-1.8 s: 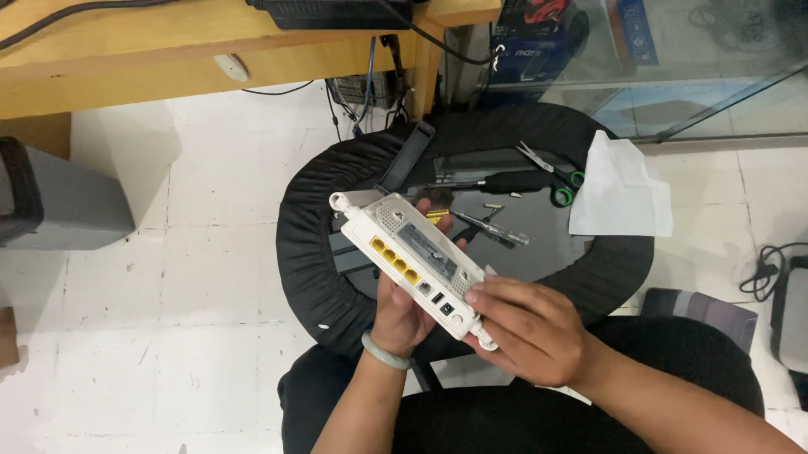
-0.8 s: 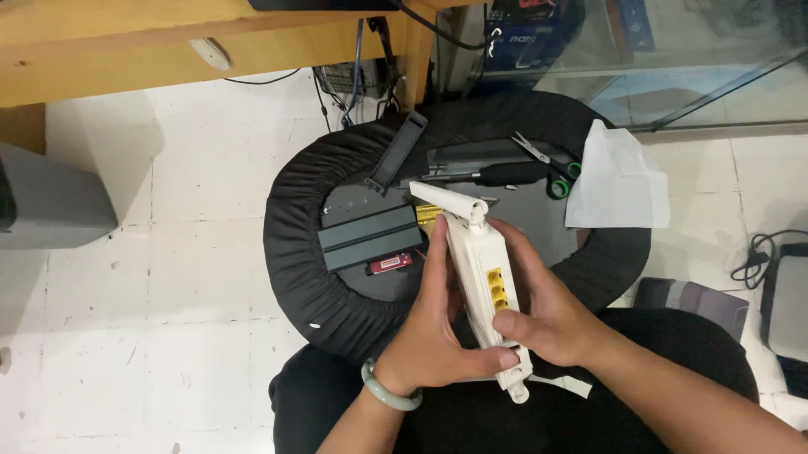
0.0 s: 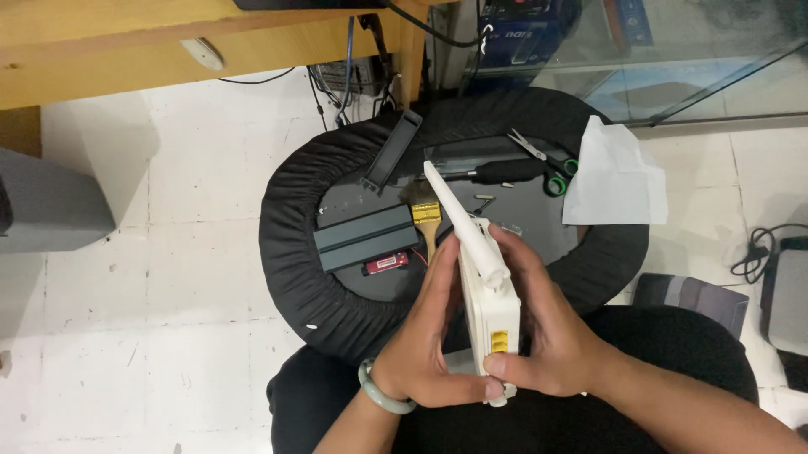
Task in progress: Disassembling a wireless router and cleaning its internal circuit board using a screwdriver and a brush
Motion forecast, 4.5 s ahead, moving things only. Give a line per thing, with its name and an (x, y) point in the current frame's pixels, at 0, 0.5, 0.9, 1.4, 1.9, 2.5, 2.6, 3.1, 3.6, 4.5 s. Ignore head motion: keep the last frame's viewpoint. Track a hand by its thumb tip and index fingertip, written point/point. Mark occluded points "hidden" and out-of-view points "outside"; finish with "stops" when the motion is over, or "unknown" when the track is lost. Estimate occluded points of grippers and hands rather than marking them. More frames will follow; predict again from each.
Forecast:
white wireless router: (487, 309) (490, 315) (488, 315) (525, 278) (502, 313) (460, 279) (463, 282) (500, 271) (510, 280) (463, 297)
left hand: (497, 386)/(456, 239) (496, 392)/(466, 247) (495, 388)/(467, 243) (446, 293)/(441, 239) (454, 328)/(456, 235) (463, 283)/(413, 214) (466, 292)/(414, 215) (466, 291)/(416, 222) (457, 308)/(422, 247) (474, 301)/(424, 222)
right hand: (490, 361)/(495, 229) (499, 367)/(494, 232) (498, 355)/(487, 230) (557, 295)/(507, 261) (505, 260)/(494, 283) (466, 289)/(458, 215) (469, 288)/(456, 216) (554, 250)/(474, 258) (565, 263)/(475, 271) (470, 303)/(448, 239)

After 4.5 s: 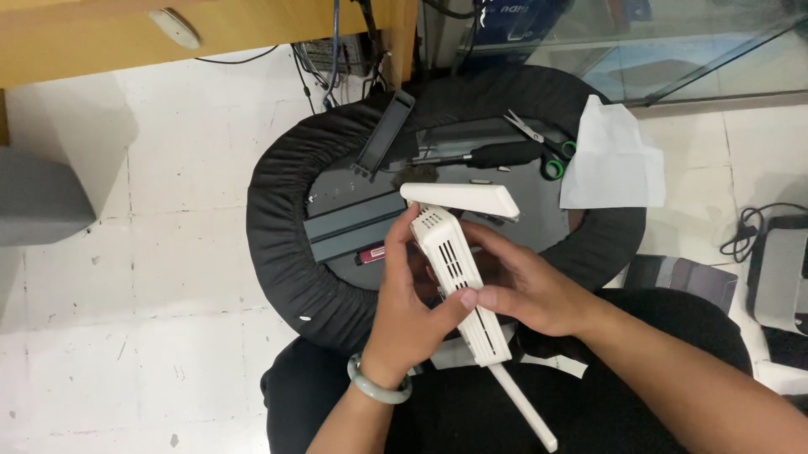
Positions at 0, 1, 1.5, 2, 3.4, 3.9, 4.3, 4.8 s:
white wireless router: (460, 285) (467, 296) (469, 299) (331, 244) (395, 254) (394, 257) (393, 258) (387, 260)
clear-handled screwdriver: (485, 209) (485, 209) (485, 209) (485, 209) (438, 285) (437, 277) (439, 276) (456, 301)
left hand: (471, 289)/(418, 208) (483, 311)/(444, 224) (486, 315)/(452, 228) (311, 242)/(328, 189) (389, 257)/(322, 260) (392, 263)/(317, 239) (396, 263)/(308, 235) (368, 300)/(299, 230)
right hand: (467, 292)/(443, 226) (485, 282)/(458, 224) (496, 290)/(459, 227) (522, 178)/(522, 168) (463, 314)/(444, 281) (465, 313)/(445, 274) (469, 312)/(447, 273) (485, 328)/(461, 287)

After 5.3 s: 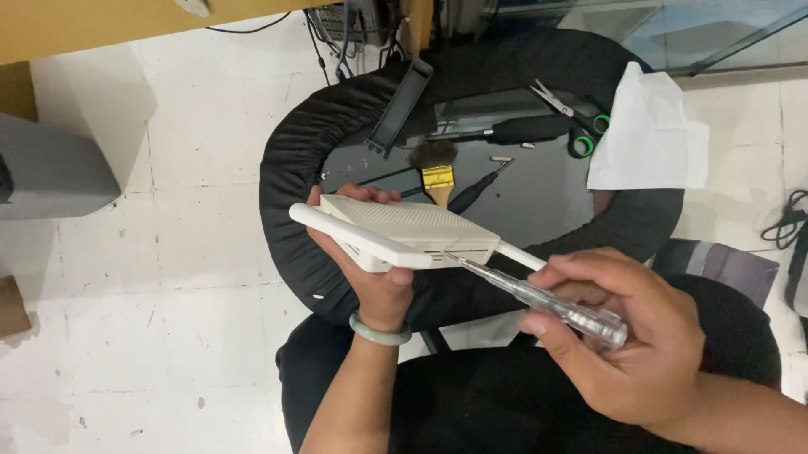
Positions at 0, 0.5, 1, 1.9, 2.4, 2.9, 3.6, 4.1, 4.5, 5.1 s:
white wireless router: (410, 233) (409, 233) (422, 236) (422, 237) (420, 237) (426, 235) (437, 239) (438, 239) (428, 250) (423, 239)
clear-handled screwdriver: (540, 299) (592, 292) (513, 321) (503, 297) (489, 305) (482, 304) (511, 318) (511, 316) (497, 331) (488, 312)
left hand: (400, 276)/(320, 190) (398, 246)/(327, 194) (414, 242)/(341, 196) (404, 244)/(342, 204) (402, 249)/(339, 211) (418, 238)/(348, 216) (443, 244)/(363, 221) (443, 245)/(365, 221) (435, 254)/(354, 219) (415, 246)/(340, 221)
right hand: (526, 322)/(555, 262) (565, 290)/(553, 258) (496, 335)/(491, 305) (488, 307)/(492, 276) (476, 317)/(477, 292) (469, 309)/(470, 287) (485, 322)/(495, 298) (484, 315)/(482, 296) (475, 332)/(469, 308) (454, 313)/(455, 291)

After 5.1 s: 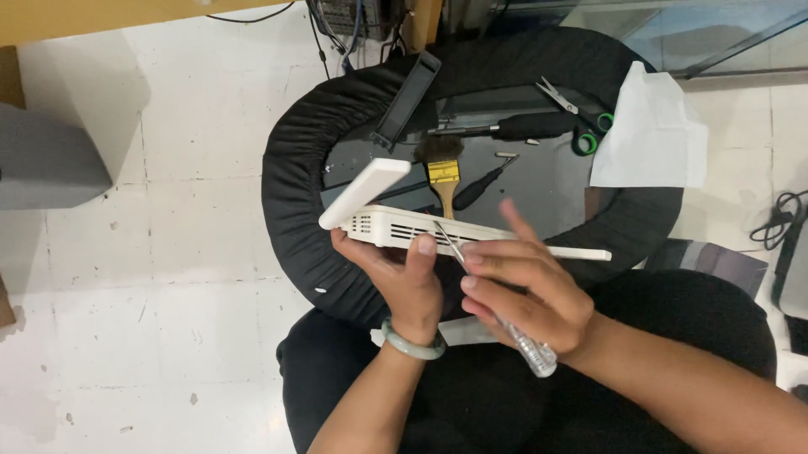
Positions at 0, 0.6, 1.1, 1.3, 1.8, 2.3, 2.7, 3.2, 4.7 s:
clear-handled screwdriver: (497, 304) (495, 312) (475, 325) (477, 321) (496, 311) (490, 312) (511, 294) (528, 269) (546, 287)
left hand: (423, 238)/(344, 212) (421, 233)/(353, 213) (430, 234)/(356, 209) (427, 231)/(354, 206) (429, 222)/(353, 202) (431, 219)/(344, 203) (433, 218)/(344, 204) (435, 219)/(354, 203) (426, 251)/(368, 184)
right hand: (463, 305)/(465, 282) (467, 311)/(460, 295) (452, 318)/(449, 307) (452, 316)/(448, 299) (465, 298)/(461, 283) (459, 291)/(456, 281) (468, 271)/(470, 261) (485, 251)/(482, 255) (508, 293)/(492, 268)

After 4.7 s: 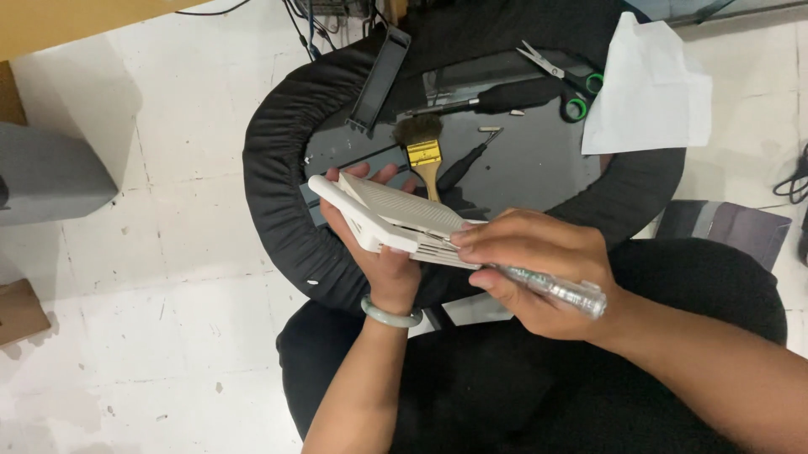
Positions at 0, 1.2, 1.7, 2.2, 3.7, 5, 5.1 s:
white wireless router: (404, 221) (412, 220) (384, 213) (379, 215) (366, 216) stops
clear-handled screwdriver: (518, 272) (507, 101) (461, 296) (449, 279) (482, 271) (421, 266) (420, 265)
left hand: (398, 241)/(341, 175) (383, 190)/(358, 159) (358, 209)/(301, 182) (357, 212)/(287, 192) (381, 236)/(268, 205) (354, 221)/(275, 218) (352, 223)/(274, 215)
right hand: (477, 281)/(462, 255) (503, 125)/(522, 112) (458, 309)/(448, 283) (446, 292)/(434, 271) (471, 277)/(459, 260) (420, 280)/(433, 292) (417, 285)/(422, 277)

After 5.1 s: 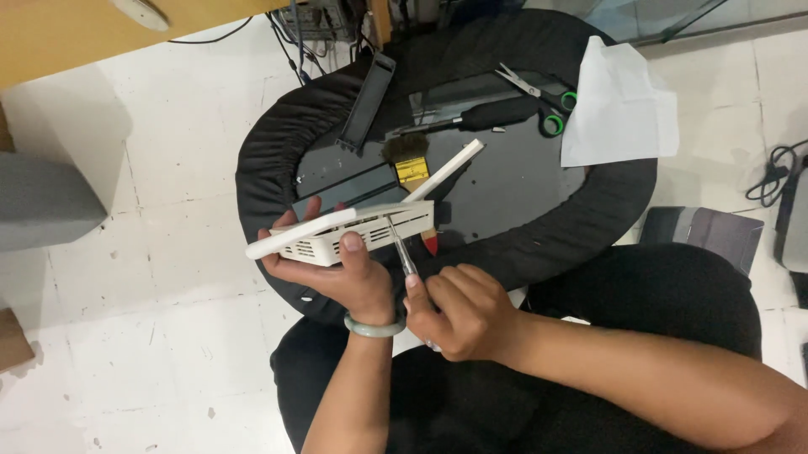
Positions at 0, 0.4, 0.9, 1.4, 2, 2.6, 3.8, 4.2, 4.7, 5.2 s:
white wireless router: (359, 231) (350, 223) (341, 227) (349, 220) (337, 219) (360, 214) (436, 245) (441, 245) (437, 241) (442, 245)
clear-handled screwdriver: (412, 276) (429, 282) (436, 272) (423, 262) (431, 274) (477, 268) (472, 166) (480, 175) (491, 196) (482, 175)
left hand: (345, 237)/(268, 232) (337, 257)/(256, 220) (340, 235)/(252, 236) (341, 233)/(264, 228) (307, 250)/(245, 212) (319, 235)/(273, 190) (442, 264)/(414, 174) (451, 271)/(408, 177) (462, 293)/(399, 176) (476, 310)/(396, 189)
right hand: (409, 296)/(414, 288) (434, 305)/(428, 280) (436, 279)/(428, 257) (420, 277)/(421, 261) (433, 291)/(426, 291) (466, 282)/(443, 278) (444, 271)/(434, 213) (448, 267)/(439, 217) (447, 281)/(445, 239) (449, 233)/(446, 173)

